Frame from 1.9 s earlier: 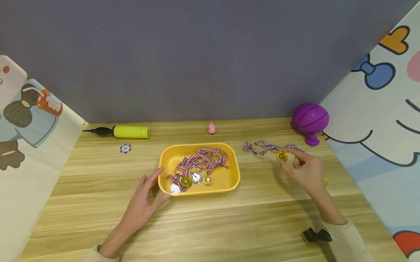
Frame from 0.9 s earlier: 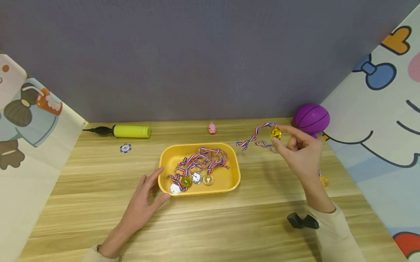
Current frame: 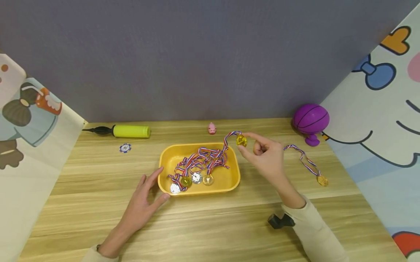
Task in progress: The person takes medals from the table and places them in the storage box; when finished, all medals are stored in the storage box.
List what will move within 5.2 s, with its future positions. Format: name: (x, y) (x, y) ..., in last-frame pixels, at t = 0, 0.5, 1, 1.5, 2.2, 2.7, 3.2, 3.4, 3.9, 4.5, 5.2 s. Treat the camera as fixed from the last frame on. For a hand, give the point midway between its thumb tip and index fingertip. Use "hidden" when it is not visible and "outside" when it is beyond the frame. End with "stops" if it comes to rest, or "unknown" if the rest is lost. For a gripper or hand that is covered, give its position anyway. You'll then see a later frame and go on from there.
gold medal with striped ribbon: (241, 140) (228, 156) (226, 164) (227, 168) (225, 172) (224, 176) stops
right hand: (242, 141) (229, 156) (226, 163) (228, 168) (226, 173) (227, 171) (231, 170) (232, 170) (239, 170) (266, 168) (301, 165)

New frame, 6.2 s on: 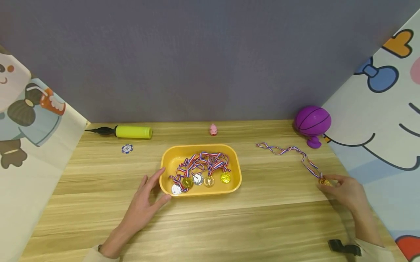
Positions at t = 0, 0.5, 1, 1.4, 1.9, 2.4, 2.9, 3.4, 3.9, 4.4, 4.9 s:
bronze medal with striped ribbon: (325, 183) (326, 183) (320, 176) (313, 167) (300, 157) (280, 147) (276, 140) (280, 125) (282, 113) (286, 94) (259, 105)
right hand: (325, 180) (327, 183) (321, 175) (315, 165) (301, 155) (281, 147) (279, 139) (283, 124) (285, 112) (291, 92) (262, 102)

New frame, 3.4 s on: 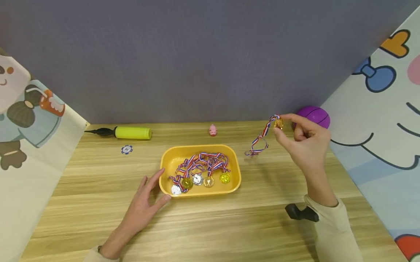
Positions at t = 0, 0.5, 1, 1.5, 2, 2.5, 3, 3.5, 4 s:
bronze medal with striped ribbon: (278, 124) (280, 113) (284, 94) (258, 105) (227, 136) (200, 156) (190, 170) (187, 174) (193, 185)
right hand: (281, 124) (283, 112) (290, 92) (261, 102) (227, 135) (198, 156) (185, 172) (184, 175) (193, 168)

